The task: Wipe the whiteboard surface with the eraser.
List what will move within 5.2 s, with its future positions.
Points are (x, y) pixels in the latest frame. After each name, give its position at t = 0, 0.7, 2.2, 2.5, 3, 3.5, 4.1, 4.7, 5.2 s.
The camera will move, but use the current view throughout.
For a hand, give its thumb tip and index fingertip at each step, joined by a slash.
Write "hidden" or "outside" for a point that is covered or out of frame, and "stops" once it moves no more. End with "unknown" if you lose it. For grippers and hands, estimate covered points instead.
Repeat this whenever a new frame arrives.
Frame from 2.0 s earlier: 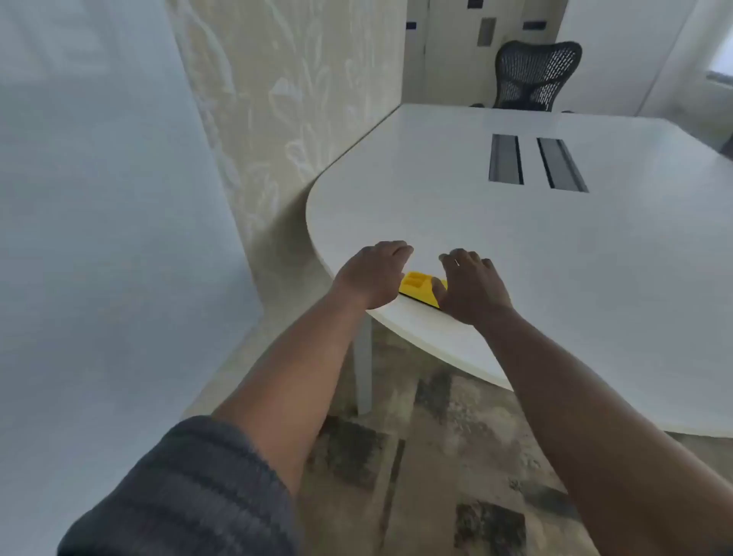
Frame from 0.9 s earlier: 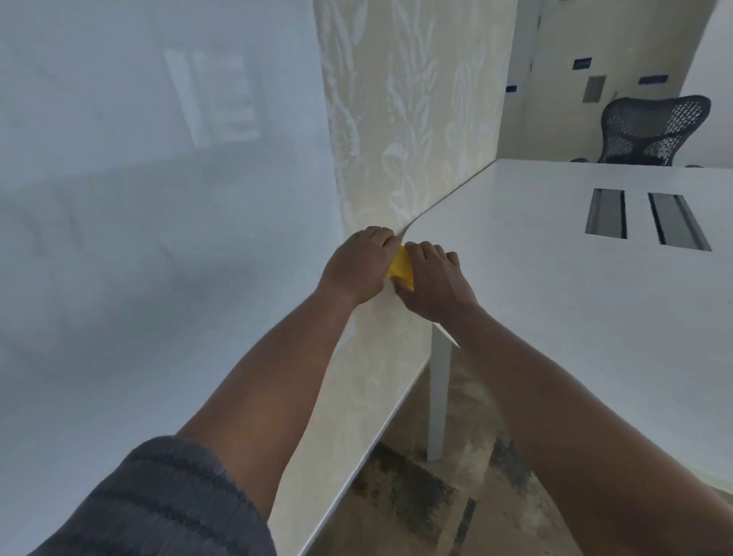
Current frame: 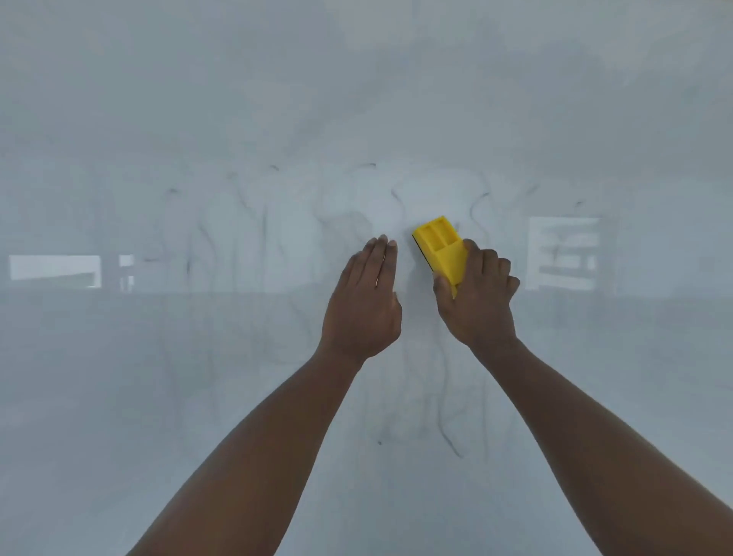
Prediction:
yellow whiteboard eraser: (446, 253) (321, 204) (197, 480) (244, 521) (229, 384) (222, 231) (429, 155) (358, 158) (180, 223)
left hand: (387, 295)/(386, 247) (151, 267)/(135, 222) (144, 344)/(126, 307) (147, 351)/(126, 313) (155, 316)/(132, 276) (165, 243)/(143, 198) (203, 216)/(182, 174) (183, 221)/(150, 180) (146, 255)/(132, 216)
right hand: (441, 275)/(470, 251) (317, 224)/(343, 192) (187, 499)/(184, 470) (236, 539)/(229, 511) (227, 400)/(226, 366) (218, 245)/(231, 208) (419, 161)/(454, 148) (350, 162)/(381, 143) (176, 235)/(186, 200)

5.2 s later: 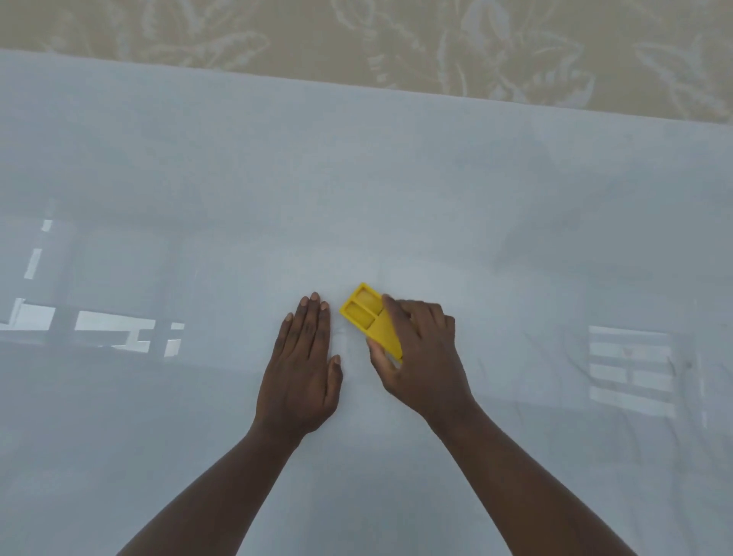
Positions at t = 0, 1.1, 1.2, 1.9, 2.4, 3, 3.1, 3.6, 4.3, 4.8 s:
yellow whiteboard eraser: (379, 323) outside outside (481, 393) outside outside outside outside outside (630, 510)
left hand: (331, 354)/(318, 308) (408, 375)/(394, 325) (408, 374)/(394, 324) (404, 384)/(395, 335) (421, 427)/(407, 374) (452, 454)/(440, 397) (453, 454)/(441, 397) (454, 454)/(442, 396) (478, 393)/(461, 338) (479, 395)/(462, 340)
right hand: (374, 336)/(389, 298) outside outside (475, 407)/(497, 370) outside outside outside outside outside (611, 517)/(661, 500)

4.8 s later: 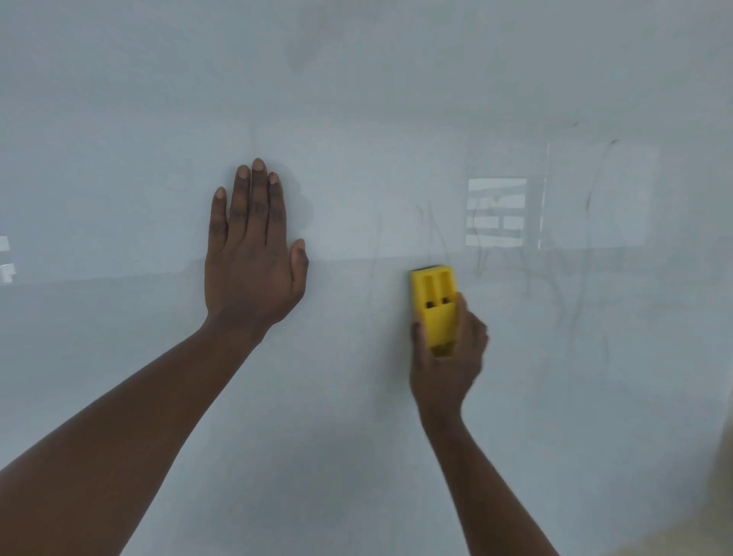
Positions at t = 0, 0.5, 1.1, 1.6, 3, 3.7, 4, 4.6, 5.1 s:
yellow whiteboard eraser: (436, 311) (376, 304) (547, 230) (389, 298) (625, 179) (613, 376) (555, 421) (588, 389) (544, 327)
left hand: (293, 235)/(263, 172) (302, 217)/(275, 157) (313, 202)/(283, 142) (311, 207)/(289, 150) (458, 186)/(438, 132) (460, 256)/(449, 203) (463, 262)/(454, 209) (463, 266)/(454, 213) (458, 265)/(448, 213)
right hand: (421, 320)/(461, 297) (367, 314)/(396, 277) (532, 231)/(565, 222) (385, 315)/(396, 271) (629, 206)/(633, 162) (604, 400)/(618, 366) (537, 445)/(564, 415) (577, 382)/(606, 379) (530, 337)/(562, 311)

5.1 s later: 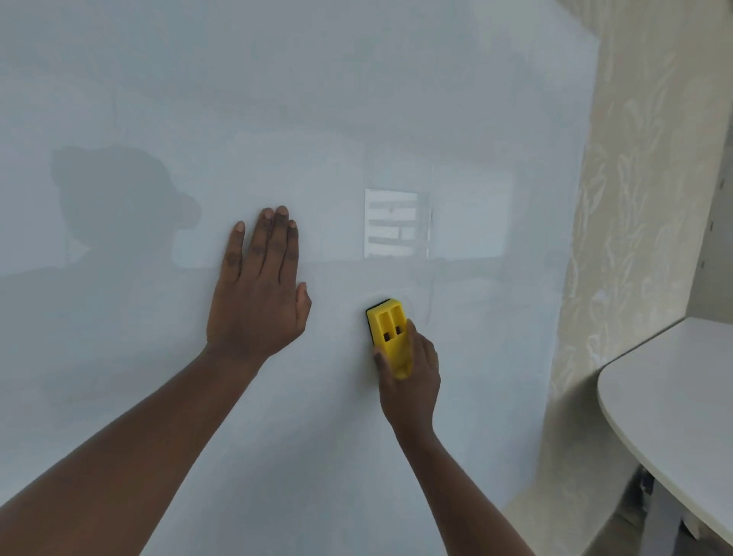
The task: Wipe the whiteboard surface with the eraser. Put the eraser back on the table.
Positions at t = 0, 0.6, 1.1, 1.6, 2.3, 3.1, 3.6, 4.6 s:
yellow whiteboard eraser: (392, 338) (443, 284) (439, 241) (429, 182) (310, 280) (348, 338) (575, 349) outside
left hand: (296, 276)/(281, 217) (308, 223)/(288, 162) (307, 226)/(285, 165) (307, 228)/(285, 169) (288, 298)/(269, 260) (313, 358)/(293, 312) (548, 360)/(529, 323) outside
right hand: (378, 349)/(408, 321) (431, 284)/(460, 274) (427, 249)/(455, 227) (419, 196)/(445, 165) (310, 297)/(305, 251) (389, 349)/(385, 305) (612, 368)/(607, 333) outside

